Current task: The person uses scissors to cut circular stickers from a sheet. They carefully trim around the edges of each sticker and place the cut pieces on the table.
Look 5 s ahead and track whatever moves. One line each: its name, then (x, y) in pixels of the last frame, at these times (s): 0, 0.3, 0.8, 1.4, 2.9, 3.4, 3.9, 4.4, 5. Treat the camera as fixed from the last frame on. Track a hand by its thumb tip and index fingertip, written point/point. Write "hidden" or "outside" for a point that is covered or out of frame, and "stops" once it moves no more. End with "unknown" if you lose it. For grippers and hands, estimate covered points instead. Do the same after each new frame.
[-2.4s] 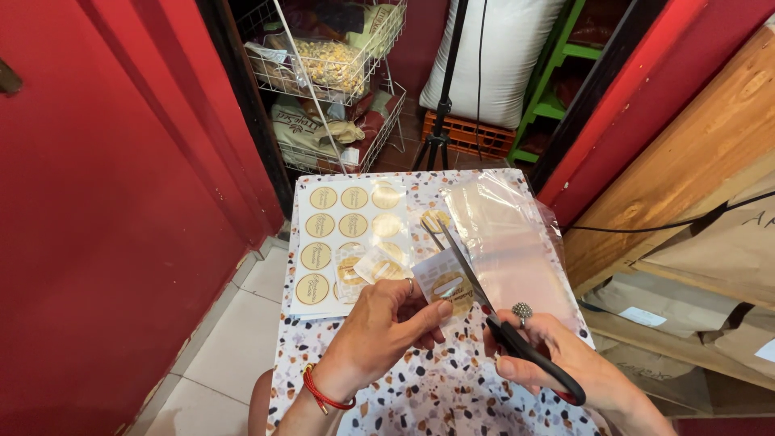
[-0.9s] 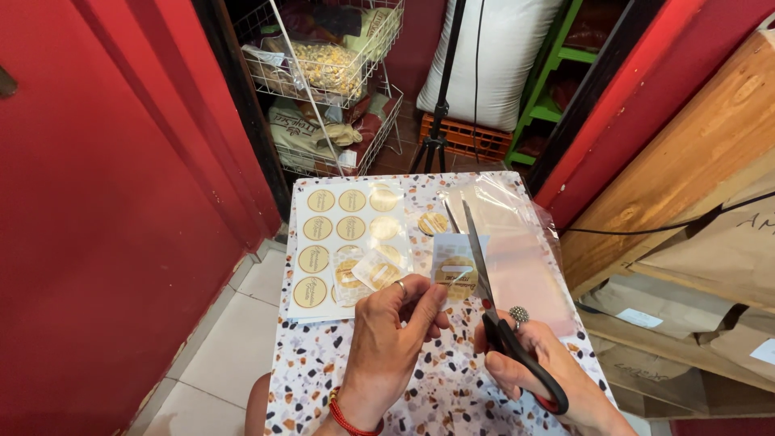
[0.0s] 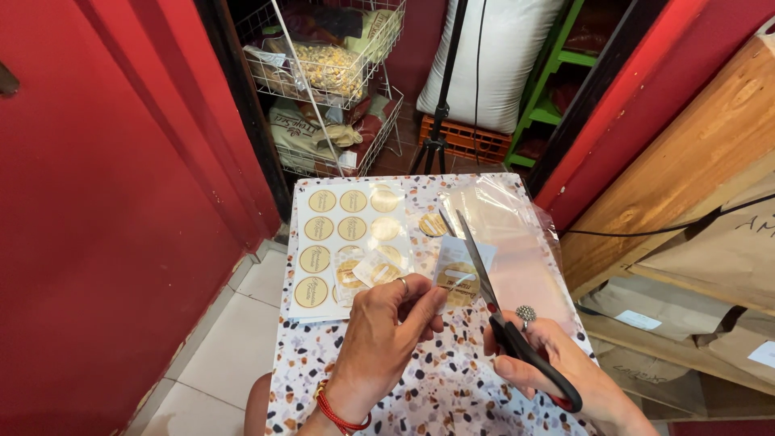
round gold sticker: (459, 282) (458, 284) (464, 266) (461, 271) (461, 277) (456, 274) (457, 276) (458, 280) (460, 283)
left hand: (442, 295)/(446, 310) (440, 296)/(443, 313) (453, 283)/(471, 300) (457, 287)/(461, 306) (453, 293)/(460, 308) (461, 289)/(467, 306) (463, 291)/(465, 310) (459, 294)/(462, 311) (461, 297)/(459, 320)
right hand: (497, 366)/(488, 360) (496, 367)/(487, 360) (489, 351)/(478, 345) (486, 357)/(471, 350) (495, 362)/(482, 354) (483, 363)/(468, 350) (483, 362)/(469, 355) (487, 365)/(476, 361) (493, 369)/(479, 360)

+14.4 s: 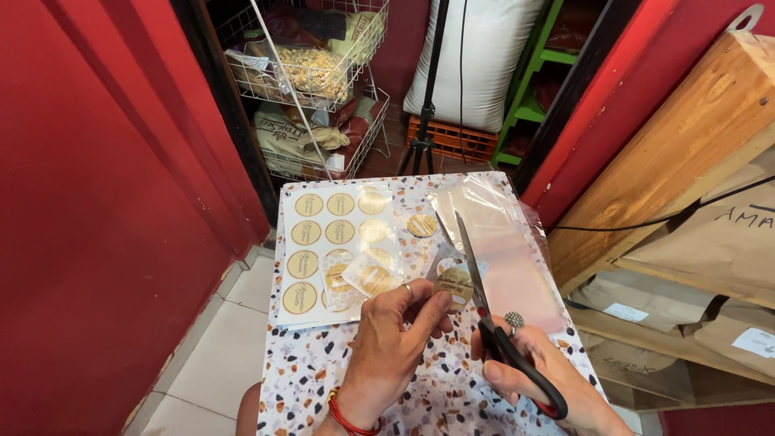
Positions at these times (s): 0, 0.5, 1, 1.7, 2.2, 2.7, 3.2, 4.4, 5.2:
black-handled scissors: (484, 317) (483, 312) (480, 316) (483, 319) (485, 321) (489, 322) (496, 322) (503, 323) (503, 321)
round gold sticker: (455, 286) (454, 283) (453, 284) (453, 288) (454, 290) (455, 295) (459, 296) (464, 301) (464, 302)
left hand: (447, 299)/(451, 316) (439, 289)/(458, 313) (458, 296)/(463, 311) (456, 300)/(458, 322) (456, 303)/(455, 327) (455, 306)/(456, 328) (457, 308)/(458, 329) (463, 314)/(463, 333) (461, 314)/(460, 334)
right hand: (487, 372)/(471, 361) (484, 366)/(479, 369) (479, 369)/(471, 374) (485, 374)/(473, 367) (488, 374)/(477, 365) (493, 379)/(484, 368) (504, 378)/(496, 365) (517, 377)/(494, 353) (519, 372)/(498, 352)

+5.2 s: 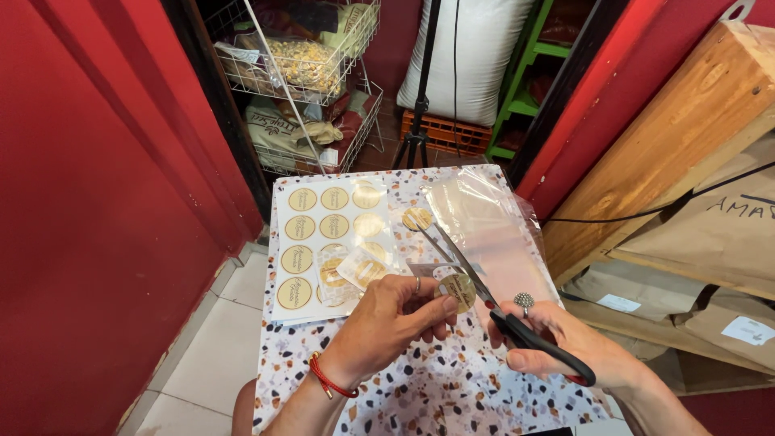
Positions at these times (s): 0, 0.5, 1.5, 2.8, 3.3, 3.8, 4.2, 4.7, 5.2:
black-handled scissors: (495, 311) (497, 311) (500, 309) (533, 299) (485, 336) (516, 334) (546, 349) (501, 353) (452, 331)
round gold sticker: (457, 293) (456, 294) (449, 293) (419, 223) (414, 221) stops
gold sticker on square backing: (367, 270) (367, 270) (367, 270) (367, 270) (367, 270) (367, 270) (369, 284) (375, 251) (410, 280)
sticker backing offcut: (424, 270) (425, 270) (471, 277) (490, 263) (317, 263) hidden hidden hidden hidden
left hand: (454, 304)/(453, 324) (452, 304)/(450, 326) (441, 303)/(442, 320) (422, 209)/(408, 227) (292, 257)/(297, 251) (242, 279)/(226, 254) (361, 296)/(365, 259) (374, 266)/(368, 238) (412, 295)/(400, 261)
right hand: (511, 361)/(491, 342) (512, 363)/(502, 349) (516, 359)/(518, 353) (547, 347)/(538, 345) (523, 382)/(484, 380) (539, 393)/(508, 382) (564, 406)/(536, 398) (511, 413)/(489, 401) (461, 395)/(438, 380)

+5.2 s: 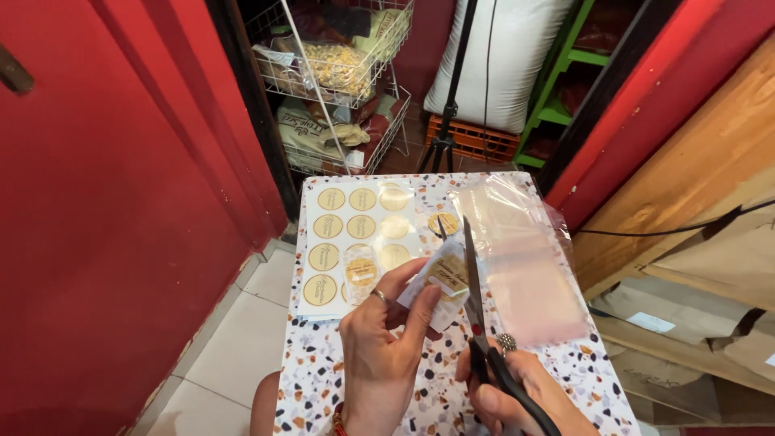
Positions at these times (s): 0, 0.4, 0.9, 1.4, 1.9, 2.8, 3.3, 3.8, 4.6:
black-handled scissors: (477, 335) (476, 331) (475, 322) (480, 302) (482, 300) (489, 299) (494, 303) (499, 305) (507, 311)
gold sticker on square backing: (444, 279) (445, 276) (447, 274) (454, 255) (456, 254) (462, 259) (467, 265) (470, 271) (477, 276)
left hand: (441, 295)/(430, 261) (437, 294)/(423, 269) (442, 289)/(429, 271) (446, 281)/(447, 278) (447, 280)/(444, 277) (449, 286)/(449, 286) (451, 290)/(452, 289) (455, 296)/(456, 296) (460, 299)/(459, 294)
right hand: (485, 400)/(461, 384) (476, 387)/(460, 382) (471, 376)/(457, 368) (467, 344)/(457, 344) (468, 342)/(458, 341) (479, 344)/(469, 338) (487, 352)/(478, 345) (493, 357)/(485, 350) (506, 362)/(498, 354)

